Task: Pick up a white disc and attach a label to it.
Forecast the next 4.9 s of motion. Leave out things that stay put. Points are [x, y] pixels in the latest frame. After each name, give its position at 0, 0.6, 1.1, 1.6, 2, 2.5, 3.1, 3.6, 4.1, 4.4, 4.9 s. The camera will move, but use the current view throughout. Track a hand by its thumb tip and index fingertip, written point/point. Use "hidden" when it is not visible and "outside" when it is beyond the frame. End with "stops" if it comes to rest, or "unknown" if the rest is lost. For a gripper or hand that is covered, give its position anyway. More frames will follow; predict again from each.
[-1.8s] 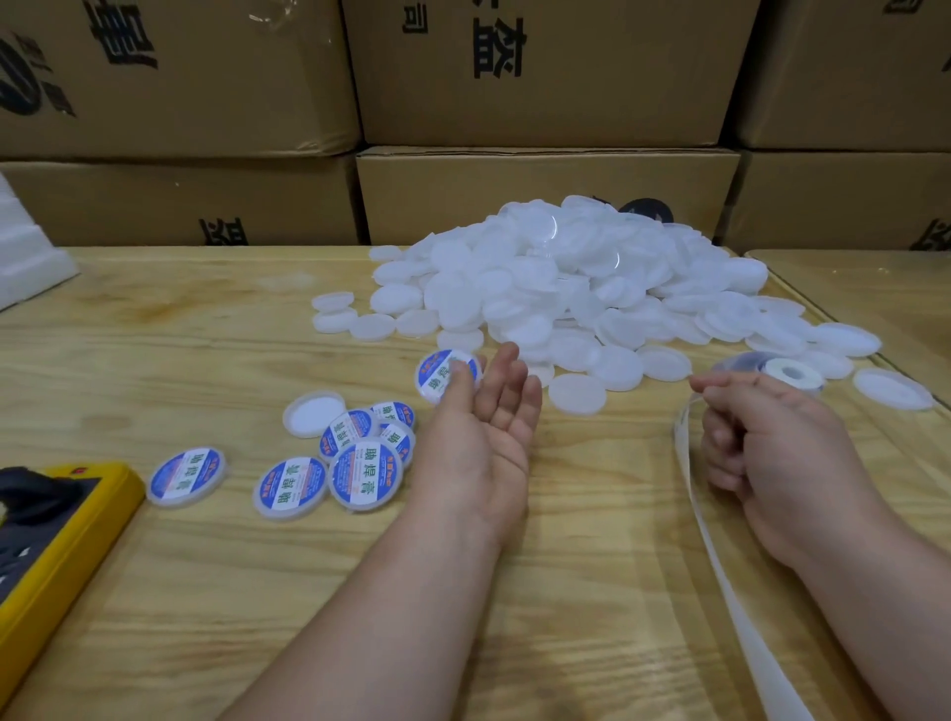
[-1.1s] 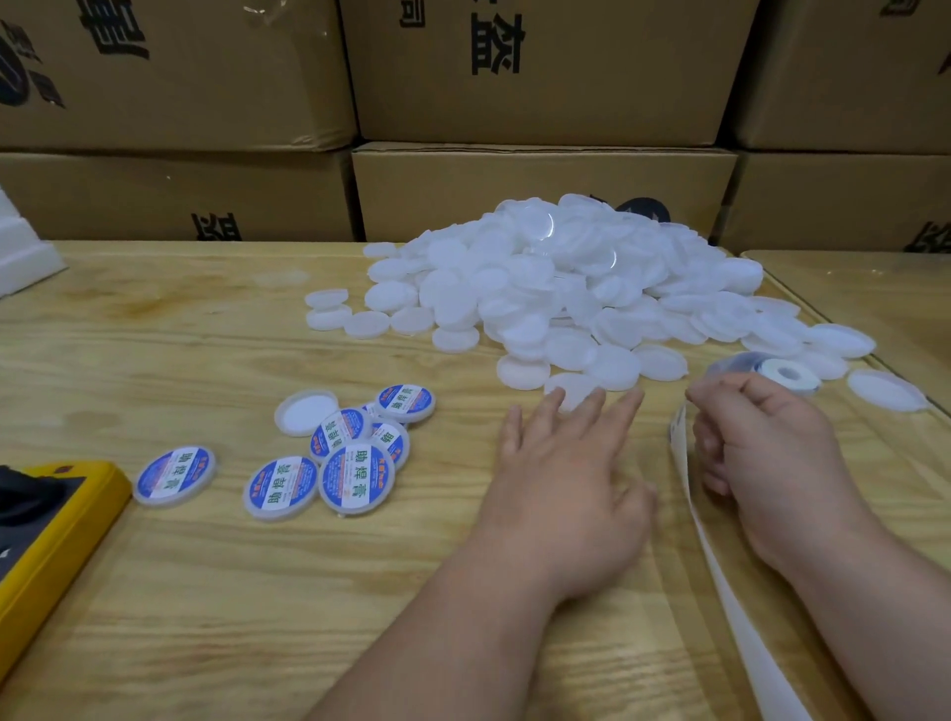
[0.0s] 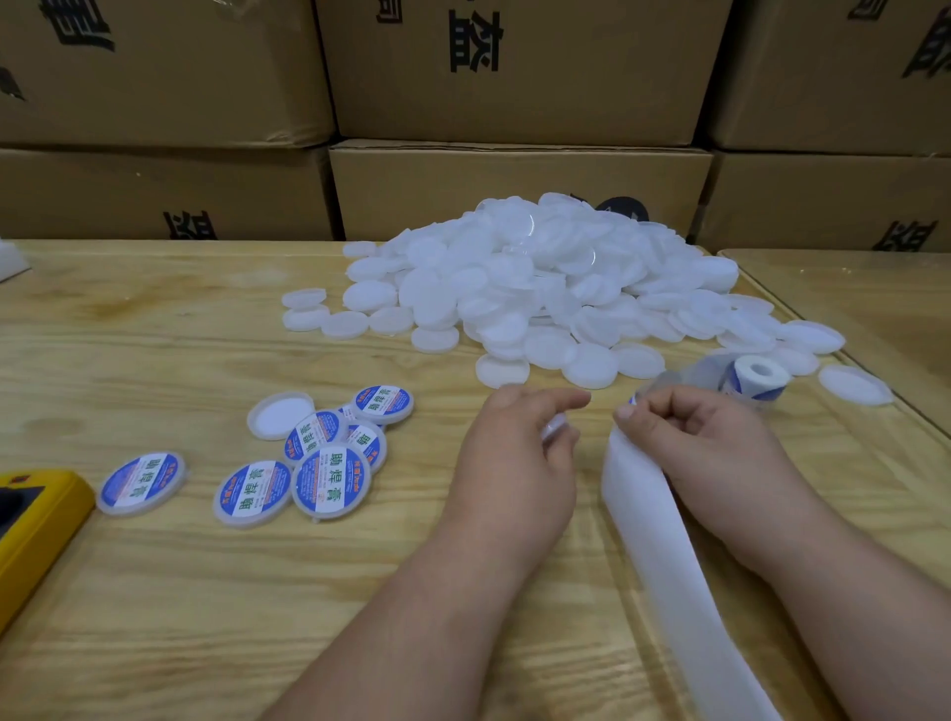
label roll with white backing strip: [636, 483] [618, 499] [615, 483] [660, 512] [655, 495] [638, 507] [638, 507] [638, 507] [654, 471] [658, 468] [665, 461]
white plastic disc: [553, 427] [544, 425] [478, 401] [504, 408] [533, 425] [553, 418] [562, 416] [511, 393] [411, 398] [393, 398] [363, 399]
left hand: [565, 427]/[590, 385] [579, 408]/[590, 387] [507, 384]/[535, 370] [550, 388]/[577, 395] [503, 395]/[529, 357] [537, 408]/[571, 375] [550, 417]/[581, 376] [555, 381]/[527, 349] [439, 391]/[354, 364] [434, 398]/[337, 373] [584, 446]/[562, 356]
right hand: [611, 405]/[620, 436] [596, 434]/[591, 433] [617, 420]/[620, 391] [610, 406]/[632, 354] [628, 393]/[657, 349] [599, 416]/[622, 360] [589, 415]/[616, 362] [658, 416]/[634, 368] [682, 412]/[660, 379] [688, 406]/[671, 382] [710, 402]/[687, 388]

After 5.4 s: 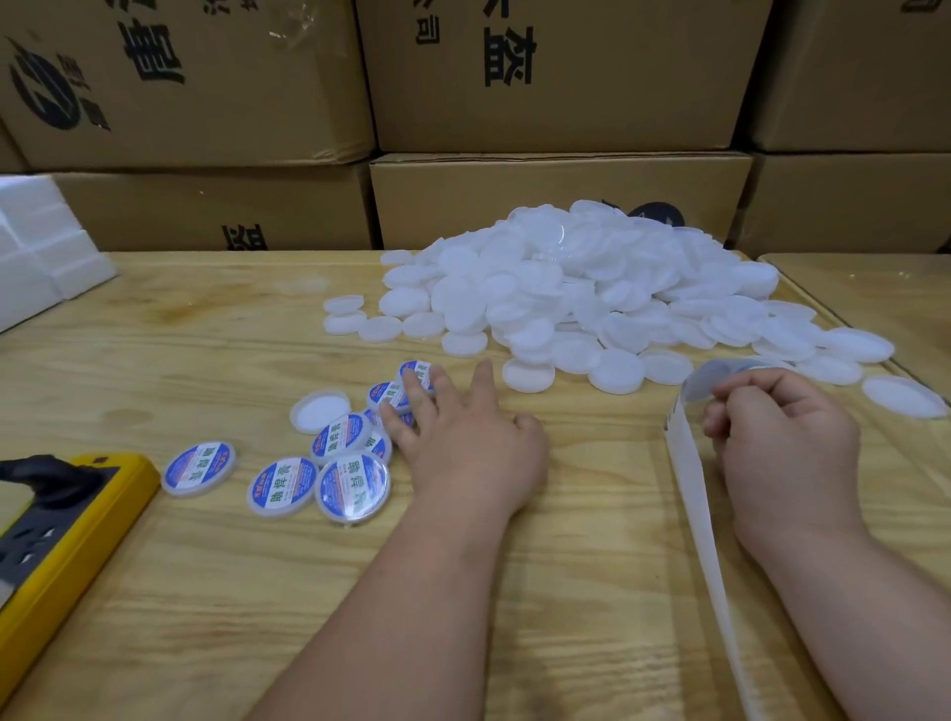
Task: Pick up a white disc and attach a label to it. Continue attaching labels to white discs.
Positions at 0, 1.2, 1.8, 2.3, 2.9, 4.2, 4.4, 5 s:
label roll with white backing strip: [688, 476] [651, 481] [649, 494] [649, 495] [646, 495] [668, 511] [668, 507] [666, 500]
white disc with blue label: [416, 375] [384, 394] stops
white plastic disc: [389, 397] [363, 414] stops
white plastic disc: hidden [556, 414] [581, 416] [581, 420] [576, 414] [536, 393] stops
white disc with blue label: [340, 437] [295, 461] stops
white disc with blue label: [374, 444] [340, 456] stops
left hand: [509, 415]/[477, 349] [596, 387]/[584, 407] [621, 422]/[629, 408] [624, 422]/[630, 406] [613, 418]/[617, 396] [578, 389]/[568, 365] [579, 395]/[568, 373] [578, 389]/[569, 382]
right hand: [732, 405]/[708, 393] [633, 407]/[631, 429] [620, 429]/[626, 445] [617, 437]/[625, 448] [618, 436]/[607, 430] [651, 416]/[632, 380] [646, 414]/[640, 388] [632, 411]/[635, 387]

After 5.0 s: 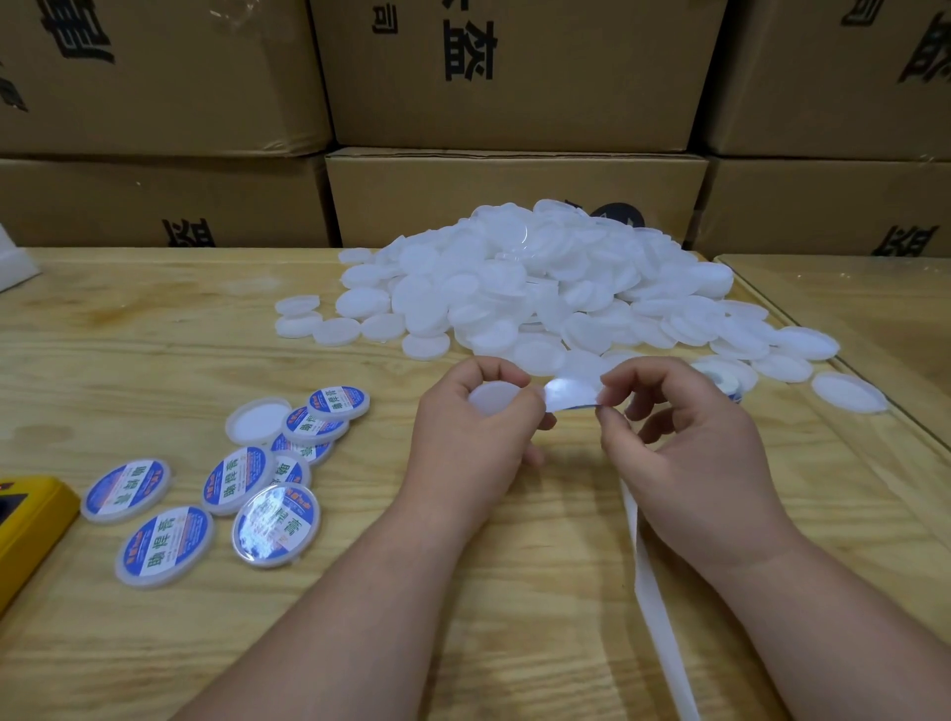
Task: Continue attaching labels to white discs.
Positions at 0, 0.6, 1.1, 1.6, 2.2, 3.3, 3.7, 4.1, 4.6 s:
label roll with white backing strip: [630, 508] [631, 476] [614, 483] [615, 482] [614, 483] [632, 493] stops
white plastic disc: [495, 397] [531, 391] [538, 401] [550, 405] [547, 403] [491, 371] [440, 354] [362, 412] [364, 452]
left hand: [541, 394]/[532, 386] [506, 370]/[552, 349] [532, 414]/[566, 366] [545, 391]/[581, 366] [538, 428]/[571, 368] [479, 335]/[534, 353] [486, 334]/[502, 336] [364, 379]/[414, 362] [581, 441]/[612, 421]
right hand: [596, 415]/[598, 391] [634, 381]/[652, 354] [596, 405]/[605, 377] [587, 406]/[602, 383] [590, 404]/[605, 383] [644, 412]/[632, 390] [650, 412]/[638, 390] [650, 413]/[640, 389] [657, 416]/[645, 394]

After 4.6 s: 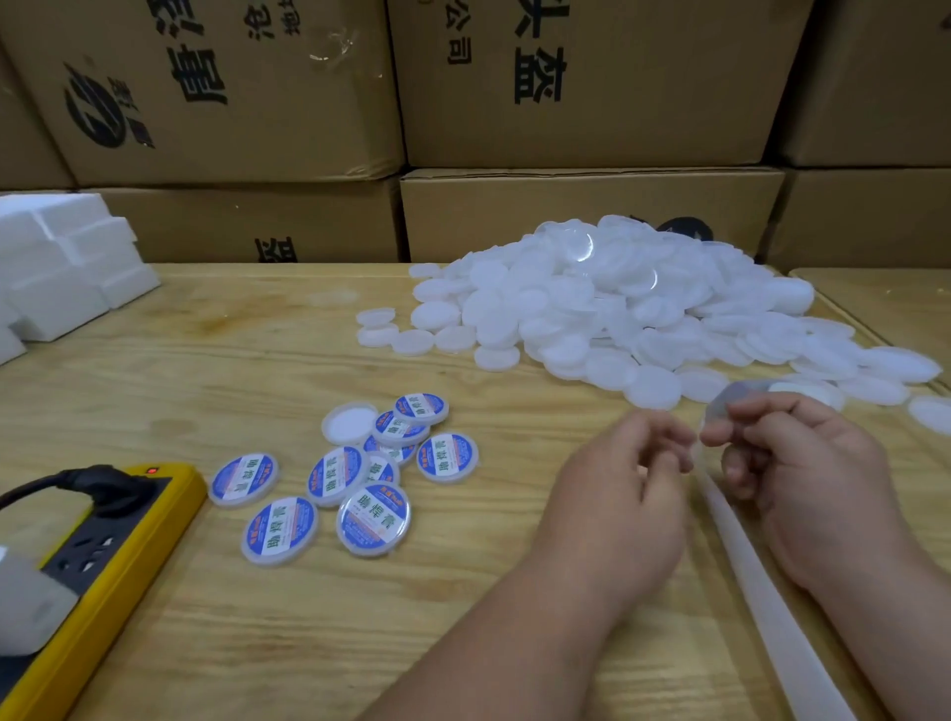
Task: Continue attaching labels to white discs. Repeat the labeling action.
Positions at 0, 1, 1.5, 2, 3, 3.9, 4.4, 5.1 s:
label roll with white backing strip: [718, 505] [743, 503] [726, 517] [728, 505] [707, 485] [711, 483] [704, 491] [702, 486]
white plastic disc: hidden hidden hidden hidden [607, 371] [609, 400] [639, 420] [565, 396]
white plastic disc: hidden hidden [687, 417] [671, 433] stops
left hand: [666, 456]/[699, 437] [691, 362]/[635, 337] [705, 396]/[685, 385] [670, 472]/[649, 435] [610, 349]/[614, 366] [650, 375]/[650, 387] [698, 409]/[678, 394] [593, 385]/[608, 364]
right hand: [742, 435]/[732, 412] [748, 421]/[735, 429] [725, 451]/[749, 479] [730, 446]/[772, 475] [692, 424]/[711, 460] [687, 412]/[688, 436] [696, 423]/[688, 448] [711, 427]/[743, 462]

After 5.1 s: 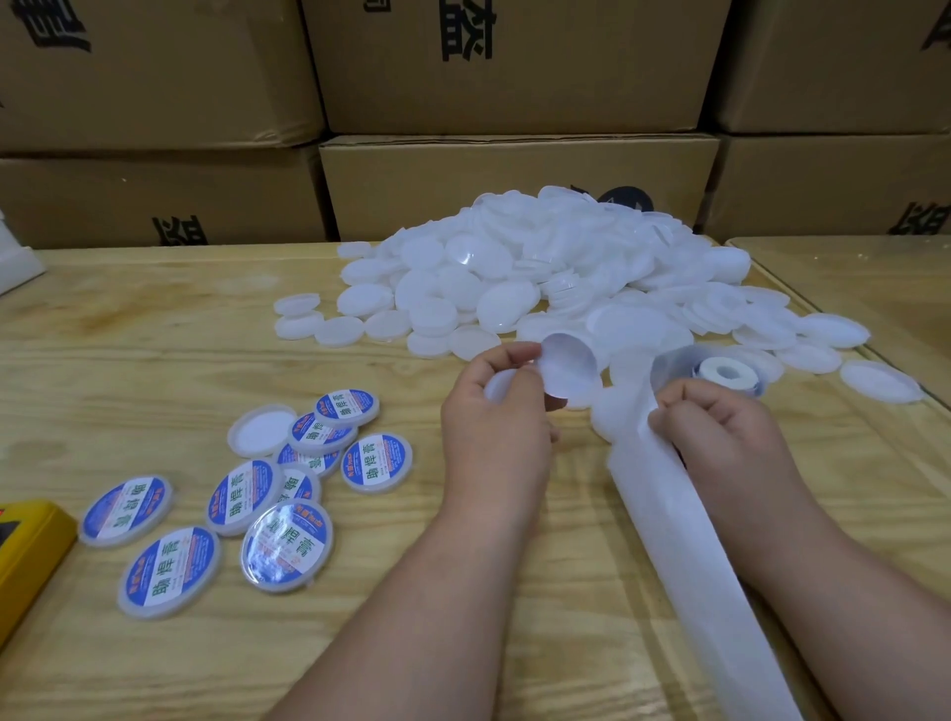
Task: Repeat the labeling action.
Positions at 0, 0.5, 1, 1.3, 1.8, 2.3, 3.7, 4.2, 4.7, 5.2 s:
label roll with white backing strip: [649, 476] [660, 505] [658, 503] [652, 498] [639, 488] [637, 486] [647, 499] [664, 497] stops
white plastic disc: [502, 387] [539, 397] [548, 413] [552, 389] [578, 401] [587, 403] [562, 388] [547, 394] [532, 347] [454, 348]
left hand: [533, 371]/[547, 349] [576, 387]/[599, 364] [521, 365]/[546, 335] [524, 360]/[550, 343] [567, 391]/[594, 360] [572, 396]/[607, 362] [577, 405]/[580, 345] [559, 340]/[575, 353] [565, 361]/[586, 365] [440, 341]/[538, 314]
right hand: [657, 411]/[690, 446] [657, 401]/[649, 361] [642, 394]/[655, 370] [656, 388]/[674, 354] [621, 399]/[634, 374] [620, 399]/[631, 376] [633, 396]/[625, 378] [673, 385]/[663, 384] stops

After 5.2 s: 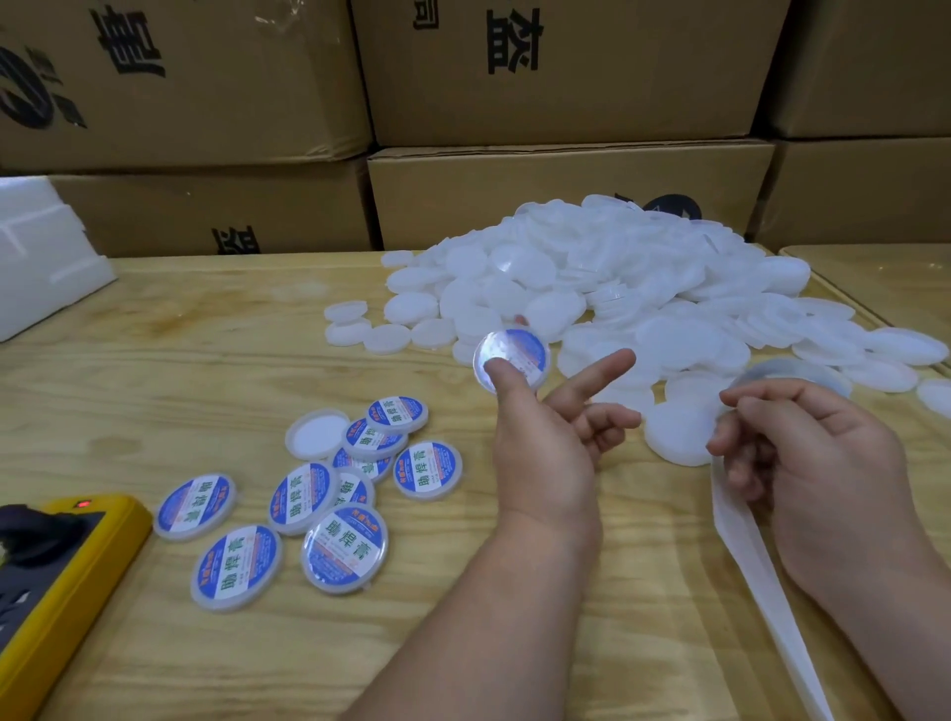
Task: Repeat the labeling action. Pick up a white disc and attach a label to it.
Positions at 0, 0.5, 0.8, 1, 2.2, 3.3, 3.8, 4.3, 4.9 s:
label roll with white backing strip: [734, 517] [732, 517] [735, 517] [739, 521] [725, 539] stops
white plastic disc: [511, 360] [417, 440] [427, 484] stops
white plastic disc: [682, 431] [682, 431] [682, 431] [682, 431] [679, 444] [666, 445] [668, 448] [668, 448] [656, 454]
left hand: [494, 352]/[597, 328] [441, 384]/[476, 376] [656, 411]/[665, 375] [690, 465]/[685, 427] [688, 462]/[687, 430] [679, 438]/[679, 416] [636, 474]/[650, 410] [633, 462]/[630, 377] [726, 401]/[677, 482]
right hand: [742, 406]/[725, 400] [740, 408]/[721, 399] [754, 404]/[728, 411] [758, 395]/[776, 443] [712, 432]/[713, 448] [714, 426]/[706, 434] [715, 428]/[709, 440] [714, 428]/[709, 440] [708, 422]/[706, 434]

